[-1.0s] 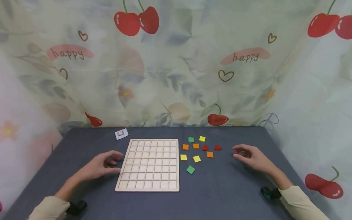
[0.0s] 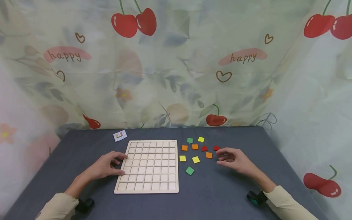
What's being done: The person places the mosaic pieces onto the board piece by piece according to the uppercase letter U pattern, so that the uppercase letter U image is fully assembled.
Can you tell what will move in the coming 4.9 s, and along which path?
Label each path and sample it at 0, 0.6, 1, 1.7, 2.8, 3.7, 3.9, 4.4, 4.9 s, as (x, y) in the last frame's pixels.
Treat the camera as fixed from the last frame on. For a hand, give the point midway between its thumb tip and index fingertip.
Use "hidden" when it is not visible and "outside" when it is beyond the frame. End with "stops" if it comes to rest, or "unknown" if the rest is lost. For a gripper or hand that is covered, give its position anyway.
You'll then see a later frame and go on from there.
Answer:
yellow square tile: (196, 159) (196, 159) (196, 159) (196, 160) (199, 157) (184, 152) (179, 152) (164, 150) (155, 148)
right hand: (216, 156) (204, 157) (198, 158) (194, 159) (198, 157) (184, 151) (179, 150) (165, 147) (156, 145)

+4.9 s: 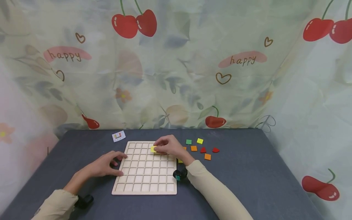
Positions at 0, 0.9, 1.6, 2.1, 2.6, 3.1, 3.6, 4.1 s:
yellow square tile: (153, 149) (139, 149) (137, 150) stops
right hand: (155, 146) (141, 146) (139, 147) (138, 148) (138, 147) (141, 145) (152, 143) (167, 145)

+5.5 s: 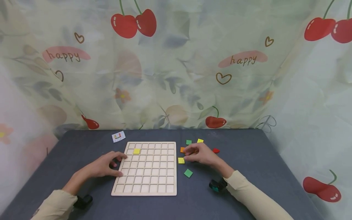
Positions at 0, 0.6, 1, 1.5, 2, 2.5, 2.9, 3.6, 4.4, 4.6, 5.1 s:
yellow square tile: (181, 161) (181, 161) (181, 161) (181, 160) (181, 160) (179, 157) (179, 156) (175, 153) (169, 152) (167, 152) (163, 153)
right hand: (184, 153) (182, 158) (181, 158) (181, 159) (180, 159) (179, 156) (179, 155) (176, 153) (170, 150) (168, 150) (163, 150)

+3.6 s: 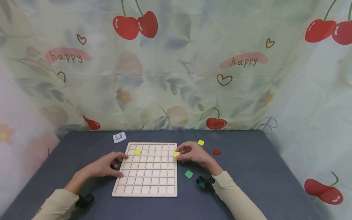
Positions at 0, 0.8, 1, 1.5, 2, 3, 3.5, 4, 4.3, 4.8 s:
yellow square tile: (176, 154) (170, 153) (168, 153) (163, 154) (157, 154) (145, 155) (140, 155) (139, 156) (137, 157) (136, 158)
right hand: (176, 154) (171, 151) (169, 151) (164, 151) (159, 151) (148, 151) (143, 152) (141, 152) (139, 153) (138, 154)

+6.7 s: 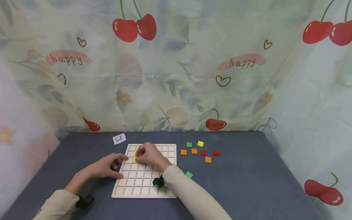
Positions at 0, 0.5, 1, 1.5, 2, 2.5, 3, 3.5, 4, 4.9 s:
right hand: (138, 156) (144, 152) (159, 150) (176, 150) (193, 148) (201, 143) stops

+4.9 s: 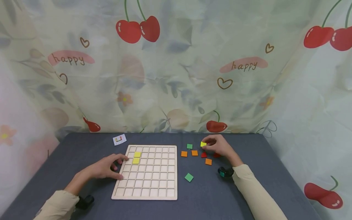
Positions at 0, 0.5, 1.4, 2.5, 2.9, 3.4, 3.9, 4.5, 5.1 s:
yellow square tile: (203, 144) (208, 146) (207, 150) (186, 158) (174, 161) (160, 163) (151, 163) (141, 163) (135, 165)
right hand: (201, 144) (206, 145) (206, 148) (186, 154) (174, 157) (161, 158) (153, 159) (142, 159) (137, 161)

